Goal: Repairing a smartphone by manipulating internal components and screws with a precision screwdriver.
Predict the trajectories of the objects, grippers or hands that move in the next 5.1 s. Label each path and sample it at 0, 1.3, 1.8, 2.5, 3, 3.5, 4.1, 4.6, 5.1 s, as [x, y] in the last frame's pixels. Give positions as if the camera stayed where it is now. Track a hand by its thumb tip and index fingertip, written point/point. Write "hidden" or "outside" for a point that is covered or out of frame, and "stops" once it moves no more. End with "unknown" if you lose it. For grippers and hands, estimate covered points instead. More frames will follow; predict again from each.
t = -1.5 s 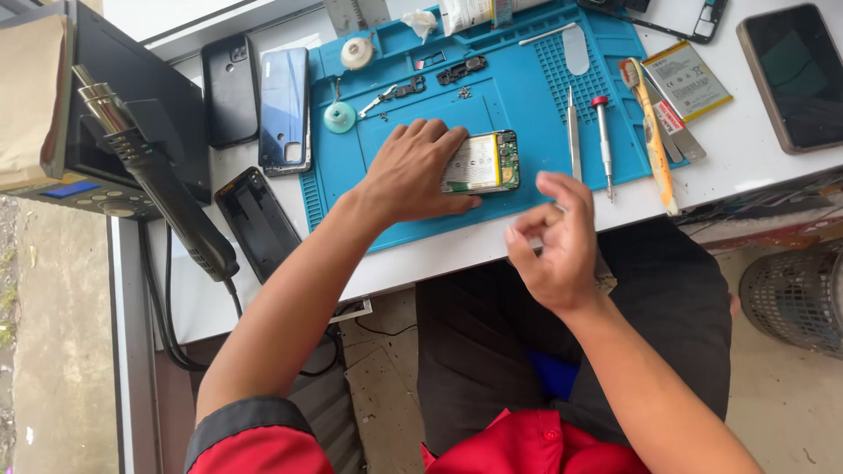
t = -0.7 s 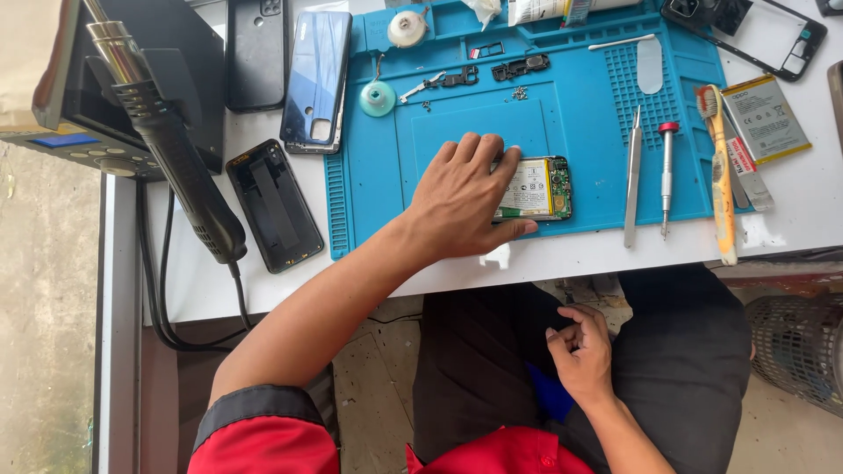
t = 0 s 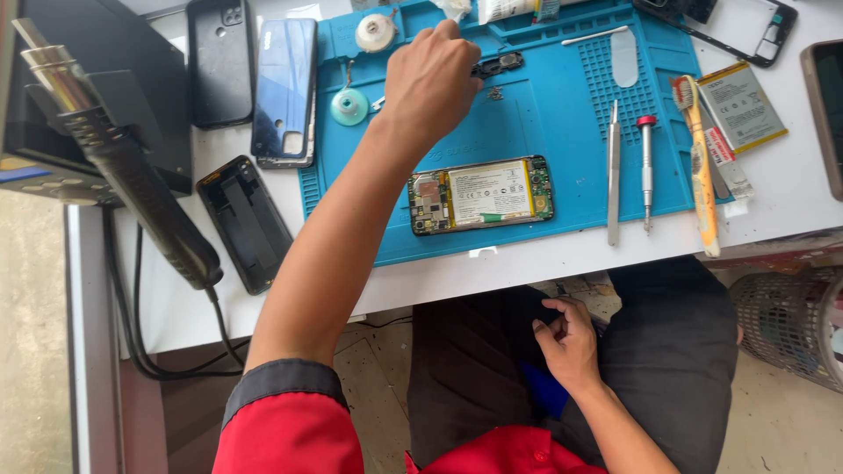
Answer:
small black speaker cover: [495, 65] [553, 164] [551, 187] stops
left hand: [479, 82]/[464, 68] [566, 125]/[558, 122] [574, 168]/[565, 158] [575, 159]/[560, 154] [574, 156]/[555, 155] [576, 160]/[554, 158] [573, 162]/[551, 152] [576, 173]/[552, 152] [574, 201]/[553, 153]

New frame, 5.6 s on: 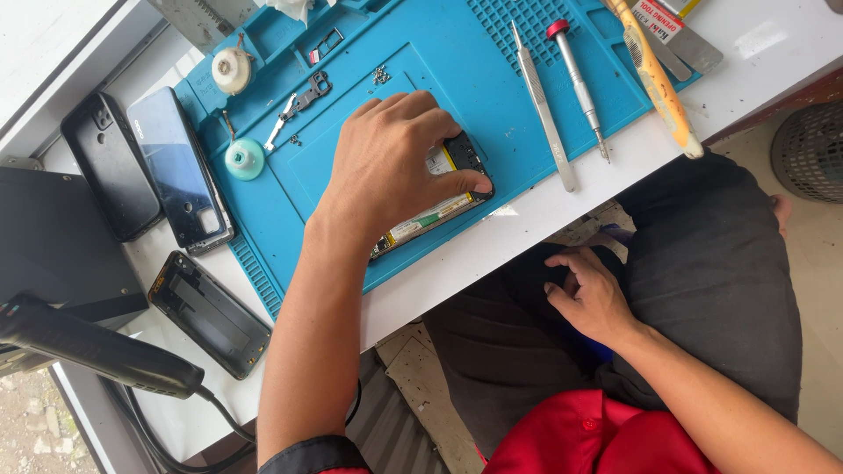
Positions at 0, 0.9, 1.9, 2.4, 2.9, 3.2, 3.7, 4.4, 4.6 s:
opened smartphone with exposed battery: [419, 203] [419, 203] [419, 203] [419, 203] [419, 203] [419, 203] [421, 196] [434, 179] [459, 166]
small black speaker cover: [468, 163] [476, 168] [474, 167] [470, 164] [476, 164] [481, 158] [477, 166] [484, 144] [504, 127]
left hand: [494, 189]/[452, 141] [486, 183]/[444, 179] [477, 171]/[448, 139] [489, 188]/[450, 141] [463, 145]/[458, 157] [463, 160]/[457, 163] [459, 216]/[448, 138] [450, 226]/[417, 149] [476, 212]/[437, 137]

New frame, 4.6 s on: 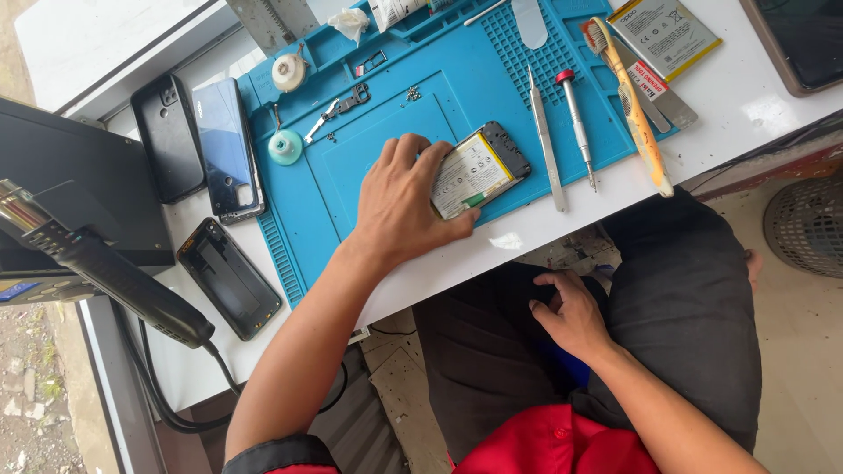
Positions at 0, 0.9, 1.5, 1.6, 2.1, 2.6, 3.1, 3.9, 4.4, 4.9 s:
silver precision screwdriver with red cap: [578, 128] [578, 128] [578, 124] [575, 126] [573, 84] [436, 98] [441, 49] [415, 69] [357, 140] [357, 135]
left hand: [474, 218]/[450, 151] [517, 191]/[520, 153] [509, 196]/[506, 154] [504, 193]/[508, 150] [492, 179]/[500, 160] [520, 192]/[512, 144] [536, 207]/[511, 139] [530, 197]/[518, 145] [529, 210]/[525, 145] [529, 262]/[557, 207]
right hand: [534, 303]/[537, 280] [536, 301]/[538, 282] [557, 133]/[562, 86] [554, 130]/[558, 85] [575, 96]/[578, 8] [441, 98]/[448, 96] [455, 71]/[448, 51] [426, 98]/[416, 65] [380, 165]/[358, 150] [391, 165]/[381, 172]

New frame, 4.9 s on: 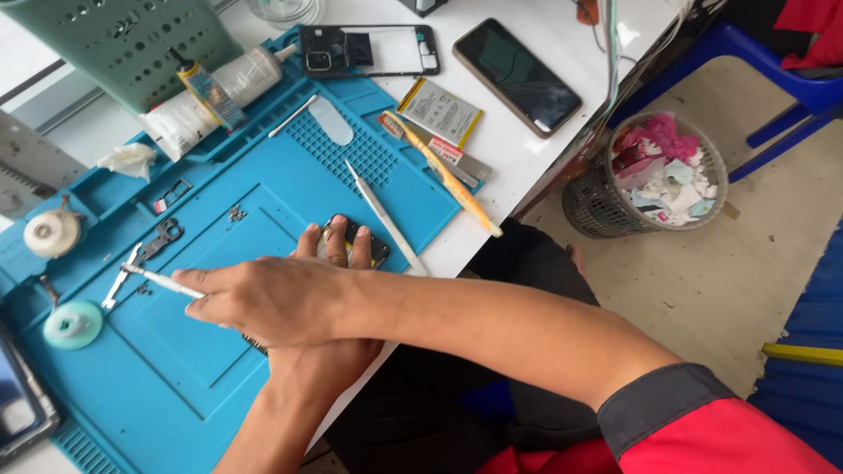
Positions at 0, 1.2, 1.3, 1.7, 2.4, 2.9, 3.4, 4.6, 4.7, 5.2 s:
silver precision screwdriver with red cap: [180, 288] [187, 313] [186, 312] [179, 314] [179, 311] outside outside [434, 209] [432, 212] [433, 223]
tiny screw: hidden hidden hidden hidden hidden hidden hidden [357, 218] [358, 224] [352, 241]
left hand: [422, 350]/[425, 291] [396, 277]/[373, 231] [400, 278]/[371, 231] [403, 276]/[371, 229] [405, 276]/[373, 231] [407, 263]/[373, 230] [402, 251]/[374, 222] [362, 250]/[341, 225] [359, 248]/[342, 227] [348, 249]/[342, 244]
right hand: [236, 306]/[227, 319] [236, 324]/[201, 330] [235, 323]/[202, 330] [236, 325]/[201, 331] [233, 322]/[200, 324] outside outside [459, 207]/[459, 193] [457, 209]/[455, 196] [458, 221]/[454, 206]

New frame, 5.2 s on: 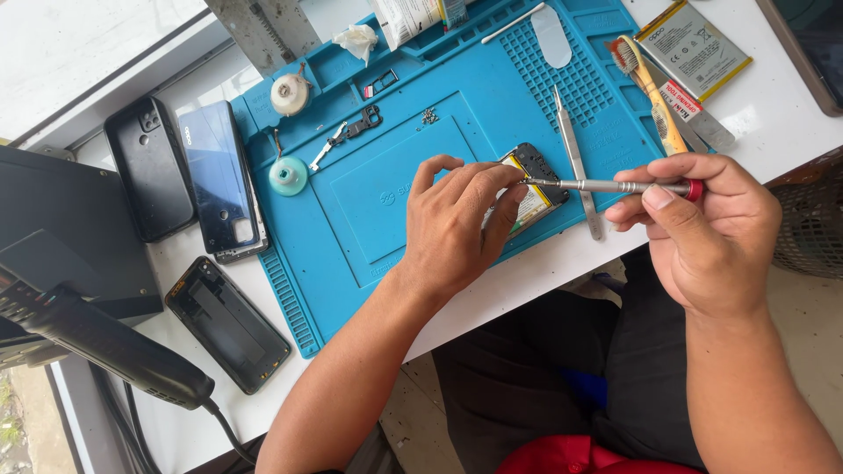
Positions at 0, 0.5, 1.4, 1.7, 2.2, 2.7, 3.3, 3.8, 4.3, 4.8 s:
silver precision screwdriver with red cap: [618, 187] [627, 176] [626, 170] [628, 172] [631, 172] [631, 174] [638, 172] [671, 159] [651, 157] [636, 154]
tiny screw: [523, 180] [532, 188] [522, 184] [522, 182] [523, 190] [526, 195] [530, 190] [574, 171] [570, 174] [562, 175]
left hand: [521, 187]/[517, 180] [528, 196]/[525, 194] [511, 189]/[520, 191] [509, 190]/[518, 188] [510, 193]/[520, 189] [519, 204]/[523, 199] [538, 213]/[533, 189] [547, 233]/[551, 185] [540, 238]/[550, 190] [541, 238]/[546, 193]
right hand: [651, 193]/[653, 175] [649, 175]/[680, 138] [647, 167]/[691, 132] [649, 166]/[696, 133] [646, 172]/[694, 123] [647, 167]/[695, 124] [655, 166]/[705, 125] [682, 153]/[738, 108] [655, 150]/[703, 97] [634, 148]/[673, 92]

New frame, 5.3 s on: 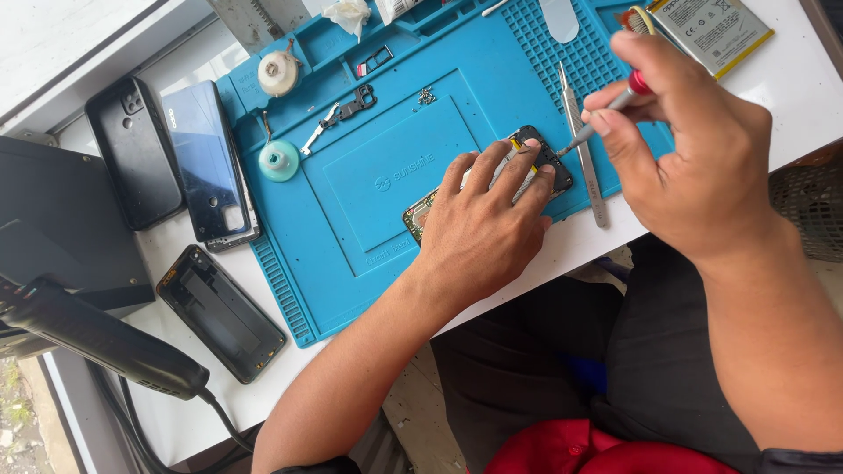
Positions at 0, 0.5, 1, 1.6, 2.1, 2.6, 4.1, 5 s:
silver precision screwdriver with red cap: [605, 116] [599, 103] [600, 98] [589, 106] [599, 93] [593, 97] [594, 100] [617, 109]
left hand: [541, 219]/[548, 174] [539, 210]/[546, 169] [539, 213]/[547, 169] [536, 208]/[549, 170] [535, 206]/[547, 168] [540, 212]/[546, 169] [540, 214]/[548, 168] [544, 192]/[537, 172]
right hand: [605, 98]/[623, 44] [570, 103]/[611, 45] [568, 97]/[610, 43] [585, 104]/[583, 37] [596, 92]/[596, 23] [595, 99]/[589, 28] [569, 116]/[593, 43] [583, 120]/[638, 43]

